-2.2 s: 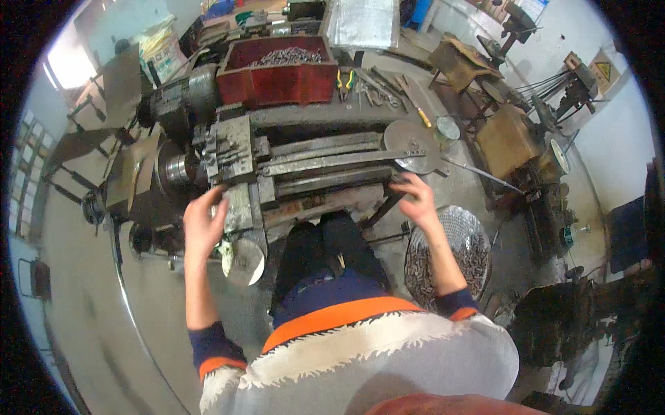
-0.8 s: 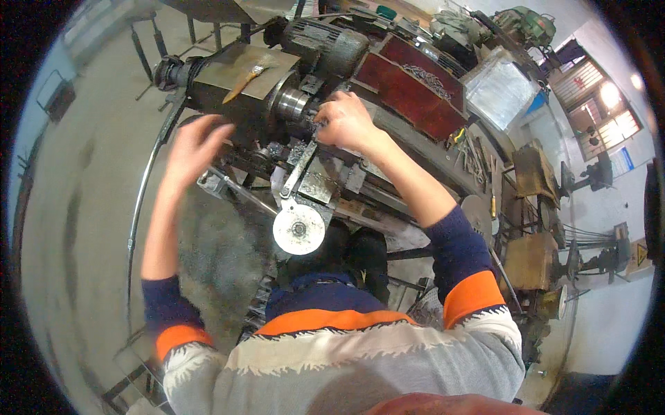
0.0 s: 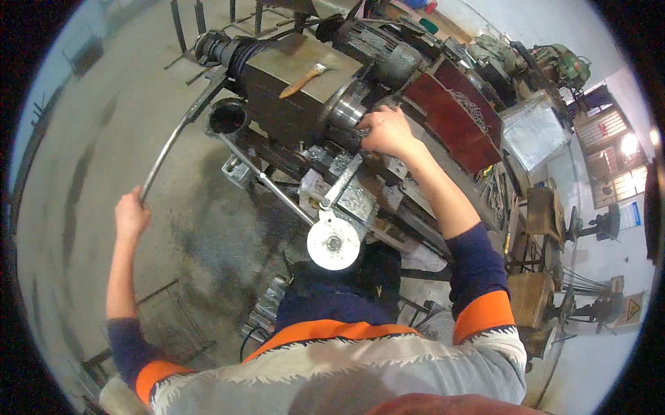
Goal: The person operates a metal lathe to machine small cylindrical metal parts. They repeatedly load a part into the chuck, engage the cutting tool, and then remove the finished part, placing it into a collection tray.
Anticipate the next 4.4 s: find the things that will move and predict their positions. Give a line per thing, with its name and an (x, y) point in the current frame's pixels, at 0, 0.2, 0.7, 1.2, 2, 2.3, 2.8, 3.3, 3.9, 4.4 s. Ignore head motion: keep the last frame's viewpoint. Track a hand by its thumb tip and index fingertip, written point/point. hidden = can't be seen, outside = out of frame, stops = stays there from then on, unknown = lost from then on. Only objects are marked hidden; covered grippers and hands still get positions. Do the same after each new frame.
long curved steel clamping lever: (161, 161) (133, 137) (137, 151) stops
steel feed lever with pale disc: (279, 193) (279, 193) (279, 193) (279, 193) (274, 197) (273, 196) (275, 197) (265, 191) (241, 235) (247, 230)
steel feed lever with large grey disc: (507, 311) (507, 311) (507, 311) (507, 311) (483, 316) (480, 318) (481, 315) (495, 309) (480, 321) (480, 319)
steel lathe tool carriage: (376, 174) (376, 174) (376, 174) (376, 174) (395, 143) (396, 143) (404, 143) (402, 144) (404, 154) (410, 154)
left hand: (138, 204)/(137, 195) (106, 159)/(107, 157) (181, 146)/(178, 143) (220, 162)/(218, 158) (237, 138)/(234, 141) (237, 140)/(234, 141) (239, 137)/(237, 139) (220, 139)/(223, 144) (176, 210)/(173, 209) (179, 205)/(181, 203)
right hand: (372, 145)/(367, 130) (374, 144)/(370, 131) (375, 147)/(369, 130) (482, 241)/(487, 225) (477, 327)/(479, 327) (470, 334)/(472, 338) (471, 332)/(474, 337) (491, 316)/(494, 319) (472, 334)/(473, 340) (472, 333)/(474, 339)

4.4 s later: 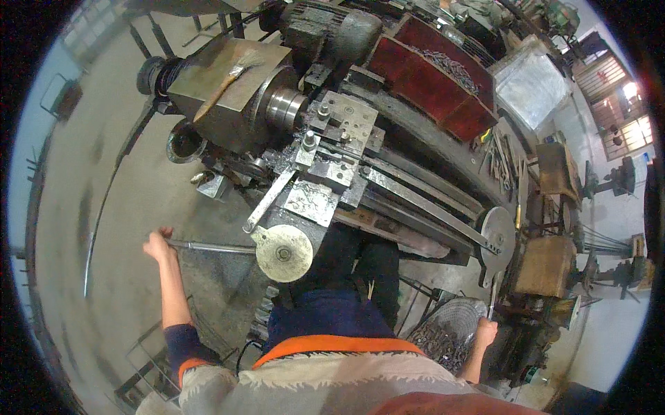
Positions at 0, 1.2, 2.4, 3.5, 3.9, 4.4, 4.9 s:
long curved steel clamping lever: (106, 195) (106, 195) (133, 213) (117, 219) (123, 192) (131, 192) (106, 174)
steel feed lever with large grey disc: (492, 306) (516, 304) (516, 304) (516, 304) (516, 304) hidden hidden
steel lathe tool carriage: (340, 140) (332, 151) stops
small cylindrical metal part: (304, 115) (304, 115) (299, 106) (292, 158) (304, 109) (307, 111) (312, 109)
left hand: (158, 231)/(160, 229) (213, 182)/(208, 179) (141, 224)/(134, 235) (294, 156)/(292, 162) (138, 184)/(131, 169) (130, 225)/(124, 220) (94, 199)/(92, 198)
right hand: (485, 320)/(488, 325) (487, 298)/(495, 293) (303, 112)/(309, 106) (308, 178)/(302, 165) (311, 121)/(312, 115) (313, 122)/(314, 114) (309, 117)/(316, 113)

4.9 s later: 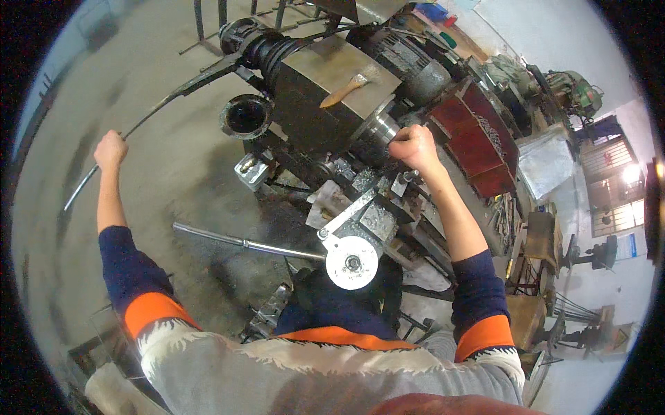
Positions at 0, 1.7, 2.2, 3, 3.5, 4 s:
long curved steel clamping lever: (146, 118) (159, 134) stops
steel feed lever with pale disc: (255, 246) (255, 242) (268, 241) (263, 231) (305, 203) (307, 207)
steel feed lever with large grey disc: hidden (491, 335) (473, 340) (481, 335) (472, 339) (482, 332)
steel lathe tool carriage: (416, 189) (410, 177) (417, 177) (411, 172) (422, 166) (414, 162)
left hand: (118, 141)/(115, 139) (195, 197)/(189, 191) (188, 183)/(185, 182) (189, 183)/(192, 185) (248, 133)/(246, 133) (244, 132)/(243, 134)
right hand: (393, 148)/(396, 145) (485, 338)/(490, 334) (466, 348)/(468, 349) (480, 338)/(482, 342) (469, 347)/(469, 352) (482, 336)/(486, 338)

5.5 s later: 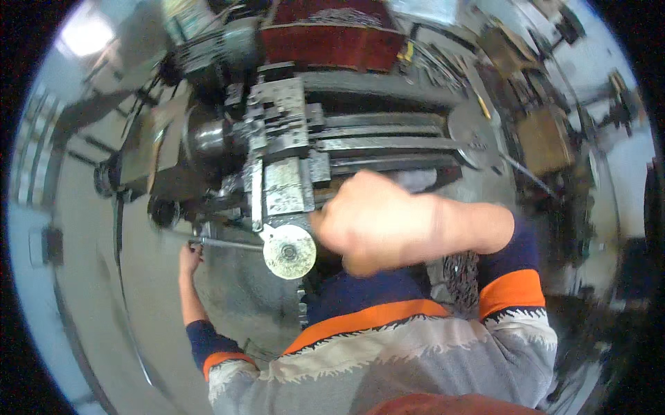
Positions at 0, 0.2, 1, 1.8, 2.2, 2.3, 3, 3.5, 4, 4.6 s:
long curved steel clamping lever: (122, 290) (124, 290) (155, 296) (151, 286) stops
small cylindrical metal part: (235, 134) (235, 134) (224, 131) (354, 169) (353, 167) (350, 164) hidden hidden hidden hidden
left hand: (199, 247)/(196, 244) (135, 273)/(130, 270) (172, 311)/(172, 325) (347, 180)/(350, 158) (347, 177)/(350, 160) (344, 175)/(345, 159) (244, 199)/(242, 192) (217, 210)/(210, 206) (211, 208)/(206, 204) (230, 215)/(220, 210)
right hand: (357, 251)/(346, 233) (286, 149)/(273, 134) (237, 141)/(235, 130) (397, 204)/(357, 180) (396, 197)/(356, 180) (393, 194)/(354, 179) (346, 62)/(335, 36) (481, 221)/(481, 212) (485, 247)/(488, 247) (489, 242)/(495, 242)

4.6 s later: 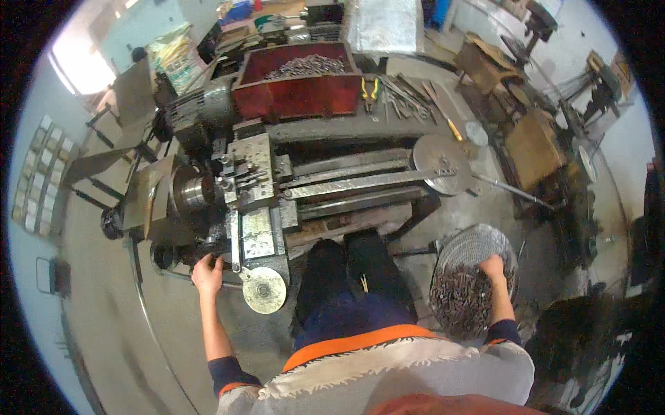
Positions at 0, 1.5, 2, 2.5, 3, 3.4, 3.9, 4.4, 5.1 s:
long curved steel clamping lever: (143, 311) (143, 311) (143, 311) (143, 311) (151, 324) (146, 318) (124, 312) (128, 317) (128, 317)
steel lathe tool carriage: (250, 172) (250, 172) (250, 172) (250, 172) (250, 172) (250, 172) (250, 172) (250, 172) (278, 161)
small cylindrical metal part: hidden (259, 224) (247, 225) (225, 205) (219, 185) (224, 184) (223, 180) (220, 185) (220, 185)
left hand: (219, 259)/(211, 255) (255, 222)/(258, 224) (246, 226)/(251, 228) (203, 248)/(202, 239) (168, 348)/(164, 348) (158, 351)/(155, 351) (129, 342)/(124, 336) (202, 280)/(198, 279) (168, 276)/(171, 277)
right hand: (482, 263)/(488, 262) (287, 242)/(262, 235) (273, 238)/(254, 234) (241, 209)/(232, 201) (230, 190)/(226, 185) (234, 188)/(230, 182) (235, 187)/(231, 181) (296, 171)/(282, 157) (509, 194)/(511, 186)

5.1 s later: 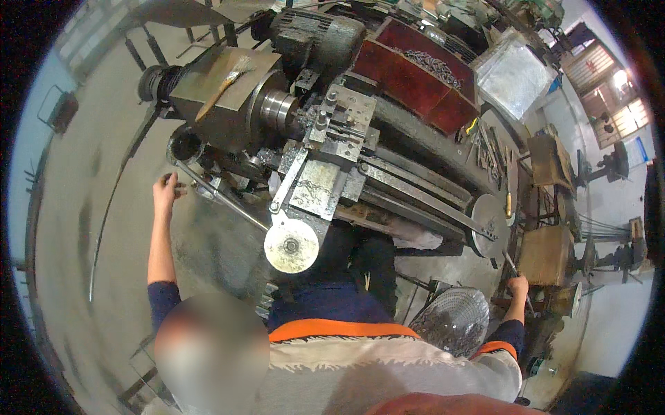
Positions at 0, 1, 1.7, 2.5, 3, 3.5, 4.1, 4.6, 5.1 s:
long curved steel clamping lever: (110, 199) (110, 199) (110, 199) (110, 199) (110, 199) (110, 199) (110, 199) (112, 177) (137, 214)
steel feed lever with pale disc: (226, 201) (234, 209) (227, 204) (212, 249) (212, 249) (212, 257) stops
steel feed lever with large grey disc: (516, 276) (492, 294) (507, 284) (492, 294) (502, 287) (513, 282) (513, 289) (513, 289) hidden
steel lathe tool carriage: (341, 124) (337, 127) (330, 124) (331, 142) (325, 140) (328, 144) stops
left hand: (176, 171)/(176, 174) (195, 160)/(195, 163) (185, 159)/(188, 163) (158, 237)/(156, 235) (157, 242)/(154, 240) (162, 221)/(153, 216) (207, 193)/(203, 186) (121, 170)/(116, 164) (146, 235)/(136, 243)
right hand: (512, 279)/(516, 274) (485, 308)/(490, 311) (506, 289)/(511, 291) (488, 309)/(490, 314) (498, 297)/(503, 303) (497, 285)/(514, 279) (483, 276)/(489, 267) (362, 121)/(354, 103) (302, 117)/(306, 111)

